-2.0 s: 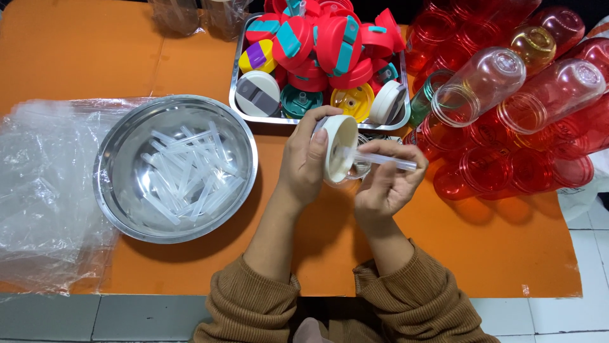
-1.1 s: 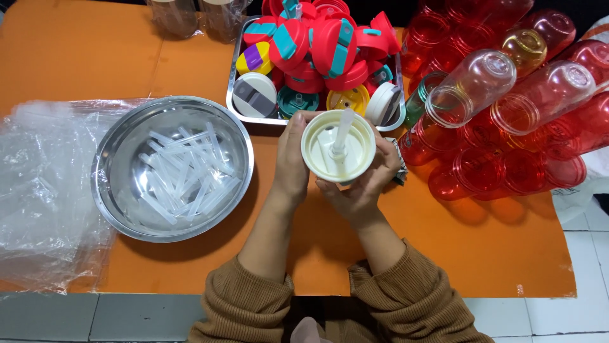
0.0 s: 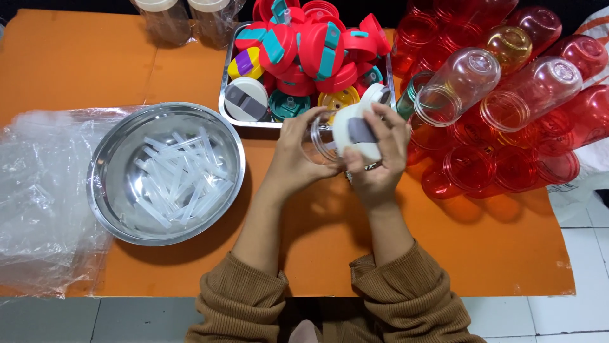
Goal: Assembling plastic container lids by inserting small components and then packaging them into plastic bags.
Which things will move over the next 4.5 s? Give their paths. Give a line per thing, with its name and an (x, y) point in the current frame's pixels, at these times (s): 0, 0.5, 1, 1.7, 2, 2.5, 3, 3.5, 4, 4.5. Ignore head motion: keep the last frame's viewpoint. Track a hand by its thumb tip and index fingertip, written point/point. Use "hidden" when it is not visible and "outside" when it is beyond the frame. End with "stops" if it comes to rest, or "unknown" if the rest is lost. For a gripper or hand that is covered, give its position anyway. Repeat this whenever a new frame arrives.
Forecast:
white lid with grey stripe: (359, 133) (348, 143) (349, 155) (345, 145) (352, 156) (339, 138) (331, 124) (341, 139) (336, 145) (326, 147)
clear plastic bottle: (324, 140) (326, 172) (329, 193) (326, 176) (330, 197) (323, 159) (325, 156) (330, 165) (328, 173) (318, 181)
translucent plastic straw: (328, 146) hidden hidden hidden (326, 195) hidden hidden hidden hidden hidden
left hand: (350, 168)/(326, 108) (345, 174)/(337, 140) (343, 181)/(344, 163) (344, 173)/(333, 152) (341, 162)/(346, 171) (348, 169)/(333, 144) (344, 157)/(325, 128) (350, 176)/(335, 137) (343, 172)/(326, 140) (327, 188)/(318, 147)
right hand: (346, 151)/(364, 114) (332, 159)/(347, 125) (340, 175)/(343, 138) (333, 153)/(343, 131) (363, 176)/(353, 147) (325, 148)/(338, 122) (376, 157)/(376, 125) (325, 154)/(344, 128) (313, 160)/(337, 131) (305, 163)/(325, 132)

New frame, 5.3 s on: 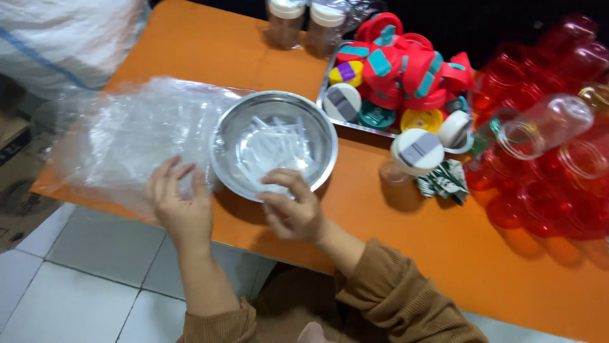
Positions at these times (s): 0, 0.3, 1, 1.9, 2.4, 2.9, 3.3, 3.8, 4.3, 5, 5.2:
clear plastic bag: (152, 138) (152, 138) (142, 139) (302, 104) (421, 148) (431, 134) (413, 150) (432, 170) (434, 195) (475, 190) (440, 166)
left hand: (201, 169)/(195, 168) (186, 181)/(161, 169) (181, 180)/(151, 172) (335, 178)/(335, 173) (377, 207)/(377, 193) (357, 190)/(356, 194) (351, 196)/(345, 193) (350, 193)/(351, 194) (347, 194)/(334, 180) (410, 209)/(405, 176) (430, 232)/(437, 171)
right hand: (266, 205)/(257, 198) (199, 191)/(184, 177) (190, 196)/(186, 171) (361, 226)/(366, 204) (422, 225)/(426, 216) (432, 222)/(436, 223) (432, 222)/(439, 201) (457, 193)/(456, 187) (491, 202)/(489, 186) (496, 207)/(496, 215) (448, 201)/(455, 209)

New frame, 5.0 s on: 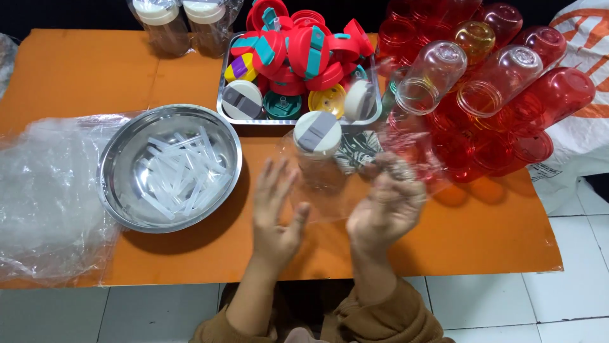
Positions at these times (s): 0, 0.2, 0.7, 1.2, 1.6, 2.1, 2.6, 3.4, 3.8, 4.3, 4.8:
white lid with grey stripe: (317, 132) (317, 132) (317, 132) (317, 132) (316, 135) (345, 135) (374, 140) (317, 149) (338, 154) (395, 137) (413, 122)
clear plastic bottle: (316, 163) (316, 163) (316, 163) (316, 163) (314, 162) (315, 148) (334, 162) (307, 173) (317, 175) (349, 145) (368, 108)
translucent plastic straw: hidden hidden hidden hidden hidden (314, 146) (336, 166) hidden hidden (344, 141) (369, 107)
clear plastic bag: (362, 167) (320, 152) (299, 139) (271, 106) (283, 86) (285, 94) (272, 123) (263, 106) (279, 110) (283, 119) (296, 139)
left hand: (309, 203)/(295, 170) (319, 226)/(325, 157) (280, 179)/(283, 169) (261, 143)/(244, 152) (257, 125)/(256, 112) (268, 137)/(270, 128) (263, 137)/(261, 137) (242, 135)/(243, 127) (251, 130)/(247, 121) (258, 131)/(250, 120) (291, 149)/(282, 133)
right hand: (387, 178)/(391, 185) (342, 185)/(352, 190) (315, 173)/(327, 151) (353, 134)/(341, 125) (293, 162)/(315, 127) (326, 166)/(359, 101) (372, 187)/(377, 109) (318, 181)/(309, 145) (331, 184)/(331, 124) (385, 173)/(400, 97) (407, 139)/(424, 99)

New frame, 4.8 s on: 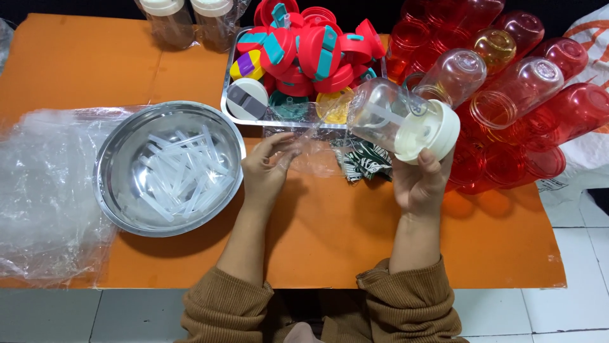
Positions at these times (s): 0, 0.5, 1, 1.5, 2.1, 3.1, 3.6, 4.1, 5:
white lid with grey stripe: (430, 132) (381, 146) (374, 142) (353, 149) (320, 155) (314, 145) (315, 151) (311, 147) (308, 145)
clear plastic bottle: (383, 114) (337, 143) (333, 134) (316, 151) (300, 174) (315, 180) (316, 184) (311, 175) (304, 176)
translucent plastic straw: (385, 114) (340, 135) hidden hidden hidden hidden hidden hidden hidden
clear plastic bag: (306, 143) (300, 142) (303, 148) (299, 150) (311, 157) (316, 162) (317, 157) (313, 144) (308, 141)
left hand: (301, 152)/(293, 136) (311, 161)/(297, 137) (311, 157)/(313, 155) (323, 162)/(318, 141) (339, 172)/(300, 133) (313, 177)/(290, 120) (326, 151)/(316, 122) (308, 128)/(304, 124) (264, 182)/(249, 120)
right hand: (424, 149)/(442, 109) (353, 176)/(399, 113) (342, 169)/(387, 111) (327, 179)/(367, 120) (380, 186)/(376, 134) (342, 159)/(343, 124) (350, 149)/(339, 125) (348, 129)/(342, 119) (319, 154)/(314, 146)

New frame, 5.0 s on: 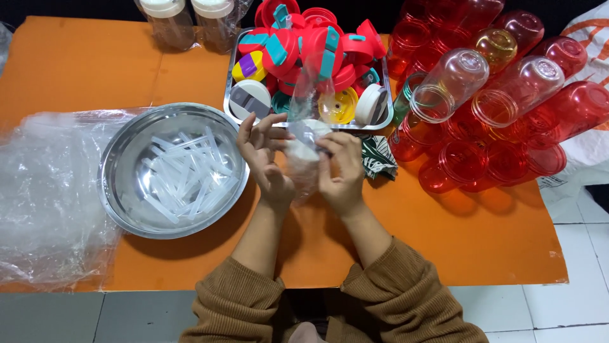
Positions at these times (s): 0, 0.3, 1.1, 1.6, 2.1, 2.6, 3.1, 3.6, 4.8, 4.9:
clear plastic bag: (309, 138) (315, 145) stops
left hand: (267, 178)/(251, 117) (255, 130)/(263, 115) (279, 123)/(294, 109) (284, 126)/(294, 117) (277, 125)/(293, 113) (287, 123)/(303, 119) (291, 123)/(302, 120) (293, 127)/(295, 116) (291, 130)/(291, 136) (287, 128)/(291, 137)
right hand: (321, 151)/(316, 142) (351, 143)/(368, 120) (382, 136)/(373, 117) (352, 125)/(337, 111) (320, 143)/(310, 139) (312, 159)/(312, 144) (319, 130)/(317, 119) (365, 201)/(355, 109) (351, 135)/(348, 143) (361, 133)/(349, 141)

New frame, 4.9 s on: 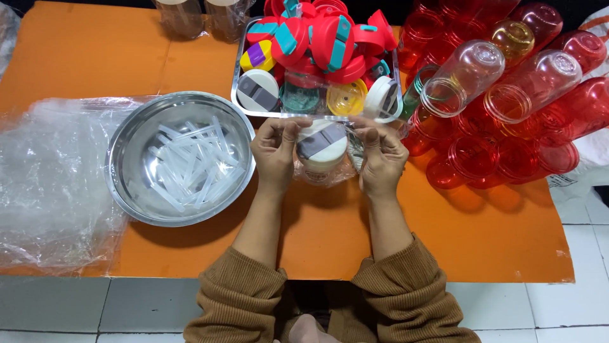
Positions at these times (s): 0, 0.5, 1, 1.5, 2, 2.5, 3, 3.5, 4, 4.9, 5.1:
white lid with grey stripe: (322, 142) (327, 154) (326, 155) (327, 155) (327, 156) (327, 157) (328, 158) (328, 158) (328, 159) (330, 141) (328, 142)
clear plastic bottle: (320, 170) (324, 178) (324, 179) (325, 180) (325, 182) (325, 183) (325, 185) (326, 186) (326, 188) (329, 175) (326, 176)
clear plastic bag: (325, 138) (327, 153) (327, 153) (328, 154) (327, 155) (328, 157) (329, 158) (328, 159) (328, 162) (329, 154) (327, 155)
left hand: (295, 120)/(299, 129) (313, 135)/(307, 142) (303, 128)/(297, 151) (300, 126)/(296, 144) (303, 127)/(290, 148) (312, 123)/(286, 150) (295, 127)/(288, 153) (296, 139)/(287, 159) (297, 147)/(287, 161) (305, 145)/(317, 117) (299, 144)/(315, 122)
right hand: (371, 127)/(358, 134) (355, 143)/(345, 146) (358, 130)/(345, 149) (385, 133)/(376, 152) (370, 129)/(367, 151) (354, 125)/(361, 147) (367, 128)/(366, 155) (368, 138)/(365, 161) (355, 149)/(361, 169) (351, 154)/(338, 127) (347, 163)/(341, 125)

